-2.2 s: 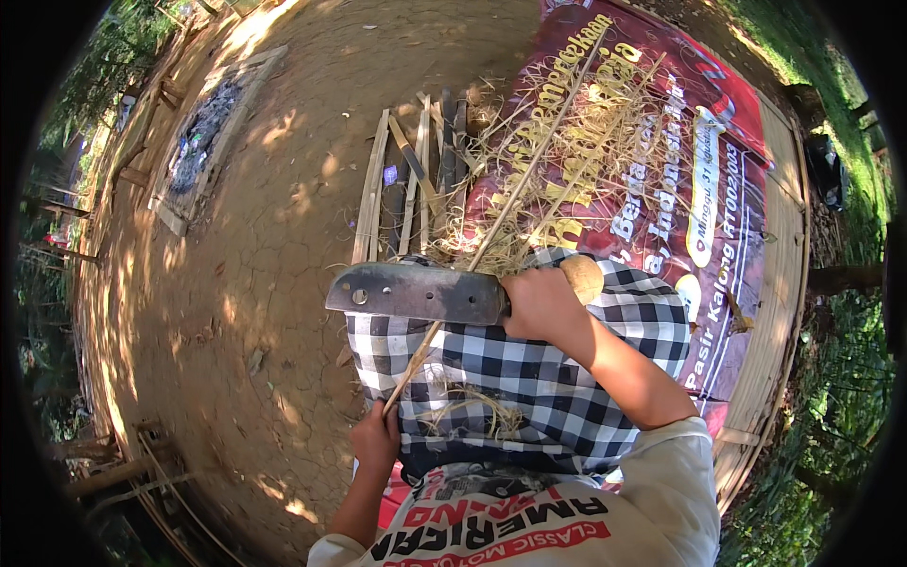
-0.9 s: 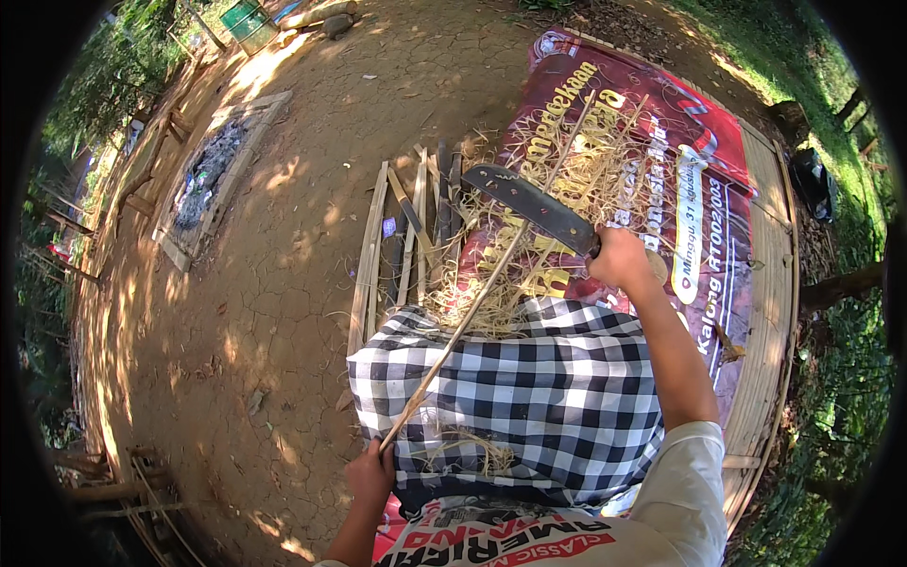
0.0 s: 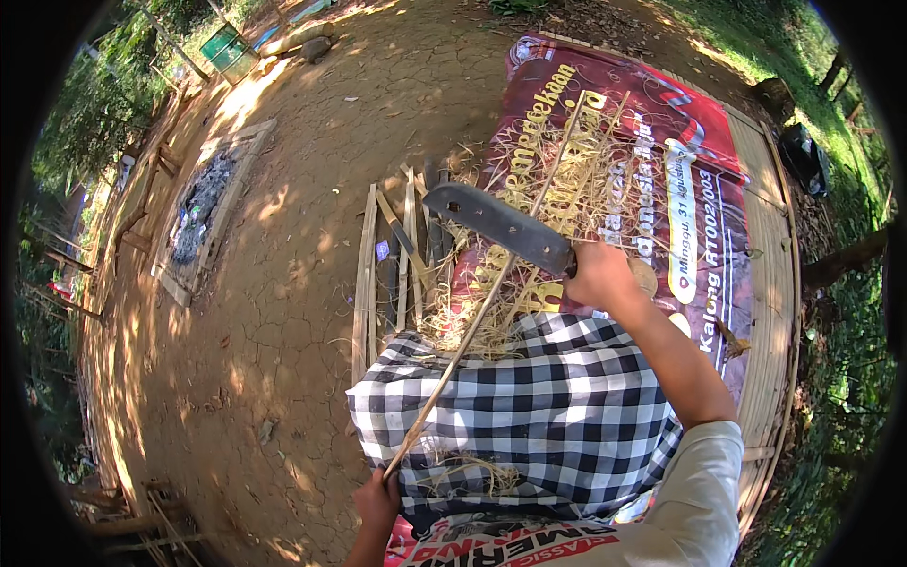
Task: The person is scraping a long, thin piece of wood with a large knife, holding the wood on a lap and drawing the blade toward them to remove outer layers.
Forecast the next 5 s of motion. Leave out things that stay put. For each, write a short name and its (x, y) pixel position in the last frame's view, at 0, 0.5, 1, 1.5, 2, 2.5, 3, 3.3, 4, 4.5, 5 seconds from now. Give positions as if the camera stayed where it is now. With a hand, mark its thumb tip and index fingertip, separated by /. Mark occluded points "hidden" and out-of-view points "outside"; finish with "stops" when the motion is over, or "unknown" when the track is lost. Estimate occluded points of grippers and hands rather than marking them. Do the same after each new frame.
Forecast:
large knife with wooden handle: (531, 240) (662, 214) (631, 230) (538, 351) (536, 345) (477, 387) (464, 403) (475, 397) (603, 268) (458, 411) (470, 405)
long thin bamboo strip: (490, 298) (501, 281) (490, 285) (496, 291) (506, 306) (515, 313) stops
left hand: (394, 475)/(385, 480) (394, 473)/(385, 476) (393, 474)/(383, 476) (402, 477)/(383, 475) (410, 476)/(391, 483) (423, 474)/(398, 484) stops
right hand: (578, 274)/(584, 265) (655, 240)/(661, 244) (630, 282)/(637, 283) (583, 375)/(585, 361) (589, 368)/(594, 350) (529, 412)/(524, 388) (517, 409)/(517, 394) (529, 398)/(529, 383) (625, 306)/(630, 296) (509, 412)/(510, 399) (524, 403)/(524, 387)

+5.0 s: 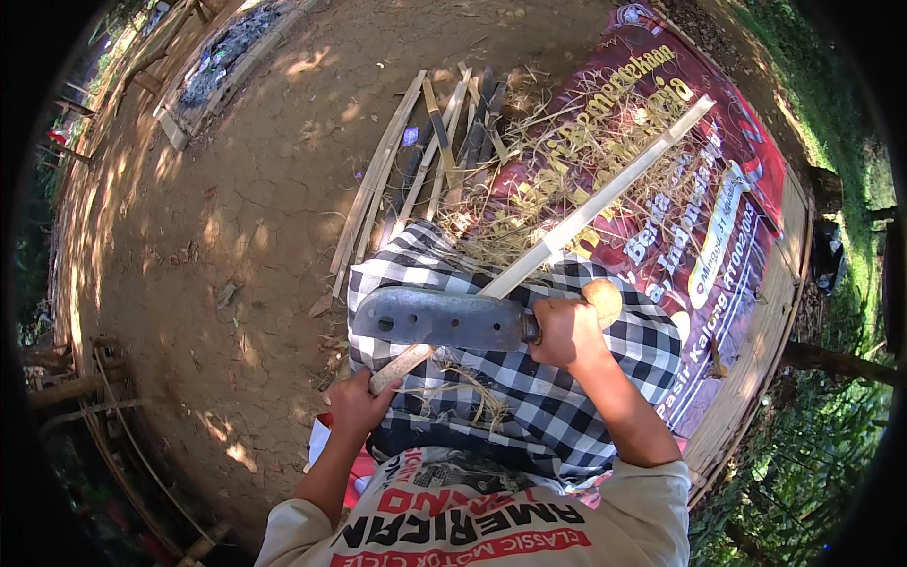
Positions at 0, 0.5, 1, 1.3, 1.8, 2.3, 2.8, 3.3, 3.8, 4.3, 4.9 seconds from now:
large knife with wooden handle: (482, 322) (574, 265) (536, 285) (536, 285) (574, 259) (546, 279) (521, 284) (567, 269) (552, 272) (580, 240) (578, 226)
right hand: (538, 338)/(546, 321) (608, 309)/(618, 303) (586, 314)/(592, 303) (582, 318)/(590, 307) (604, 299)/(615, 289) (599, 303)/(606, 293) (578, 308)/(585, 299) (613, 292)/(620, 274) (594, 305)/(603, 298) (610, 287)/(616, 272) (608, 281)/(612, 269)

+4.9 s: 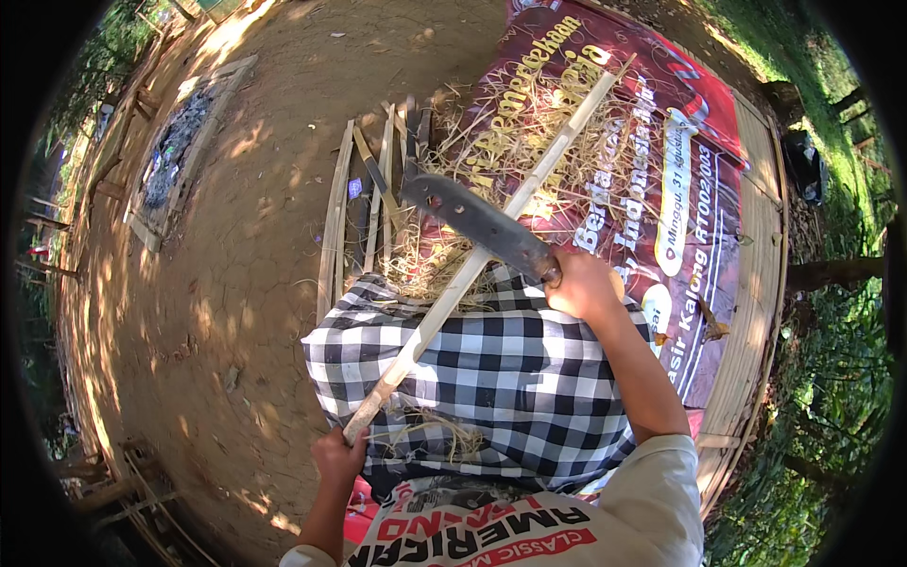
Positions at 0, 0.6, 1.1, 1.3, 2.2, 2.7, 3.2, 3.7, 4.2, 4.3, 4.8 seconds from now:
large knife with wooden handle: (507, 238) (528, 228) (518, 233) (525, 213) (533, 195) (552, 184) (575, 182) (522, 205) (478, 247) (512, 222) (633, 175)
long thin bamboo strip: (483, 251) (469, 249) (475, 254) (472, 250) (475, 243) (481, 250) (478, 242) (463, 239) (454, 224) (456, 238) (435, 200)
left hand: (366, 430)/(348, 442) (363, 434)/(348, 445) (359, 433)/(343, 445) (359, 431)/(342, 444) (353, 433)/(337, 440) (355, 430)/(336, 441) (349, 429)/(331, 442) (348, 425)/(328, 442) (346, 424)/(328, 440) (348, 423)/(329, 439) (340, 415)/(330, 433)
right hand: (554, 284)/(557, 270) (568, 256)/(574, 244) (571, 253)/(576, 246) (568, 256)/(573, 246) (566, 240)/(571, 234) (576, 229)/(580, 223) (584, 226)/(589, 223) (564, 235)/(568, 228) (534, 253)/(536, 241) (562, 237)/(566, 232) (612, 208)/(615, 215)

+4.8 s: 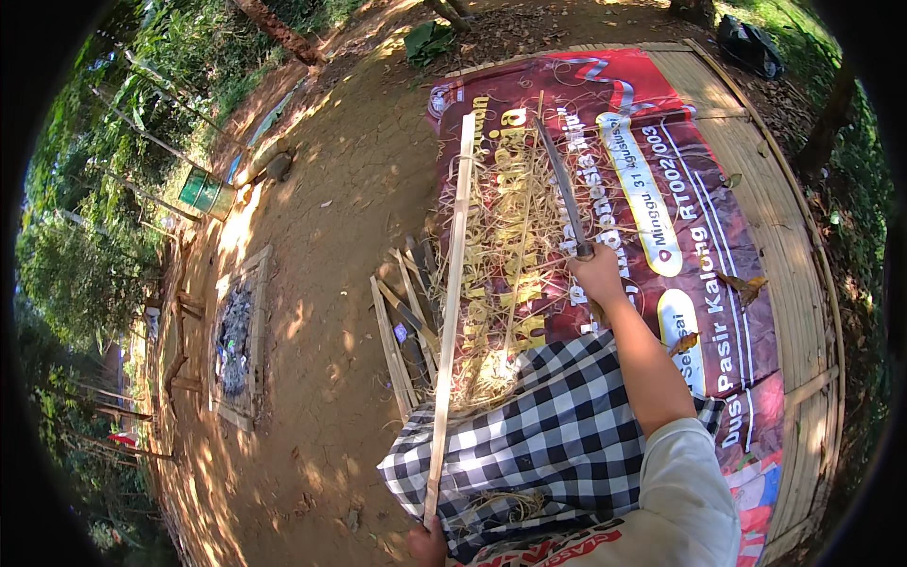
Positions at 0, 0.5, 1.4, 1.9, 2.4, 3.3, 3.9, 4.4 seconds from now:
large knife with wooden handle: (575, 220) (495, 292) (491, 298) (504, 316) (523, 325) (536, 324) (552, 294) (547, 317)
long thin bamboo strip: (449, 323) (480, 335) (476, 355) (481, 346) (509, 356) (527, 362) (533, 349) (530, 352)
left hand: (433, 518)/(430, 535) (438, 525)/(435, 537) (447, 526)/(446, 544) (451, 523)/(449, 538) stops
right hand: (573, 260)/(581, 263) (536, 312)/(534, 298) (527, 322)/(528, 308) (528, 365)/(532, 354) (558, 375)/(555, 365) (572, 379)/(568, 367) (573, 363)/(573, 349) (566, 382)/(565, 369)

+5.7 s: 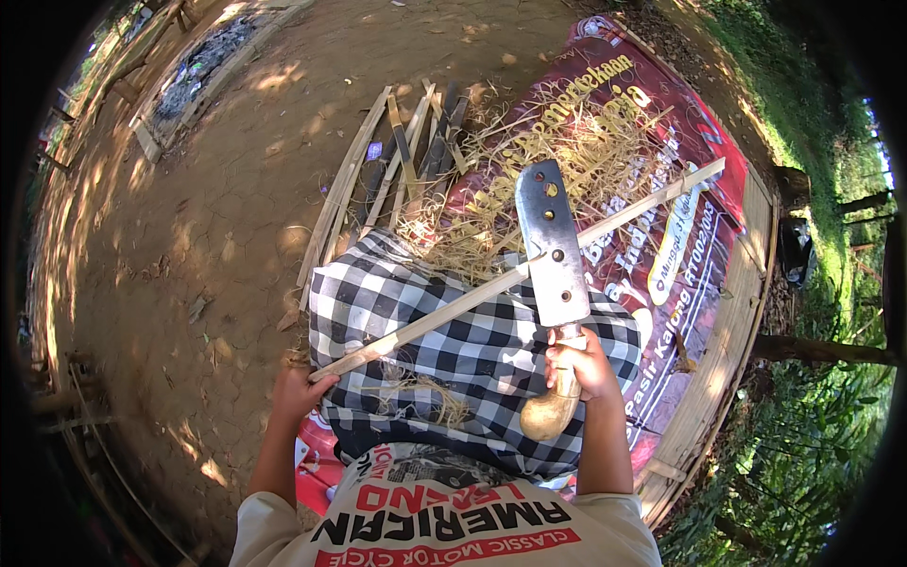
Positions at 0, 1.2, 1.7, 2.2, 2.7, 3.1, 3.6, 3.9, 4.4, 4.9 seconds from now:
large knife with wooden handle: (560, 286) (542, 306) (542, 316) (516, 320) (521, 320) (585, 304) (507, 324) (520, 322) (492, 333) (537, 311)
right hand: (551, 353)/(551, 342) (530, 377)/(533, 364) (533, 380)/(530, 366) (507, 389)/(509, 378) (514, 391)/(515, 376) (559, 370)/(561, 357) (500, 397)/(501, 382) (514, 396)/(513, 381) (489, 399)/(492, 385) (518, 378)/(520, 366)

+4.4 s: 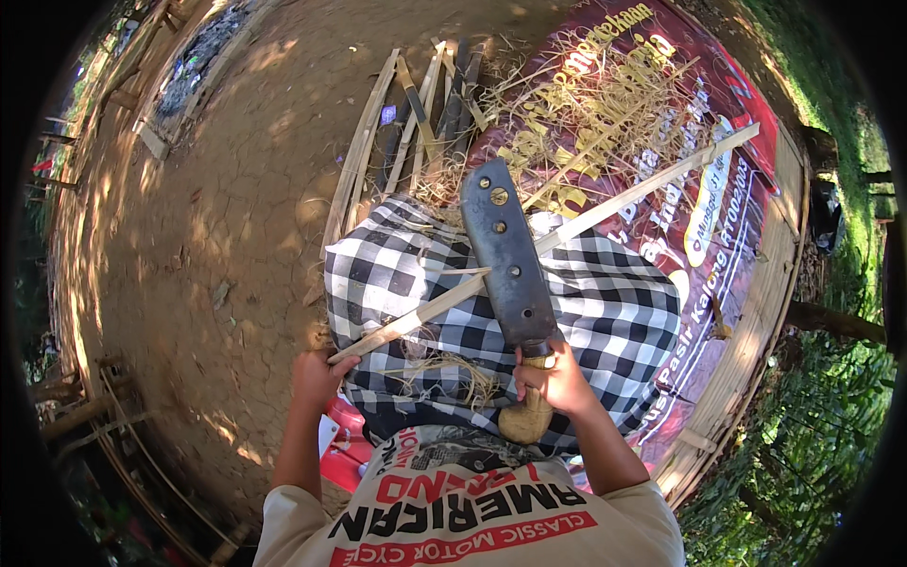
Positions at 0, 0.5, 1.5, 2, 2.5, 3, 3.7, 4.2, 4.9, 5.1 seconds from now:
large knife with wooden handle: (522, 302) (569, 277) (594, 264) (482, 317) (587, 261) (509, 248) (433, 304) (471, 286) (460, 246) (453, 253)
long thin bamboo strip: (546, 244) (560, 234) (547, 234) (520, 210) (527, 198) (528, 211) (519, 207) (512, 203) (511, 189) (511, 186)
left hand: (360, 358)/(339, 361) (359, 357)/(340, 360) (359, 357)/(340, 359) (363, 365)/(347, 366) (381, 359)/(373, 358) (370, 362)/(356, 369) (371, 363)/(358, 376) (370, 362)/(356, 378) stops
right hand: (520, 374)/(522, 358) (550, 352)/(552, 338) (554, 331)/(560, 317) (504, 391)/(501, 376) (557, 334)/(563, 323) (529, 323)/(544, 290) (497, 329)/(497, 298) (540, 294)/(546, 279) (516, 276)/(526, 266) (519, 272)/(526, 258)

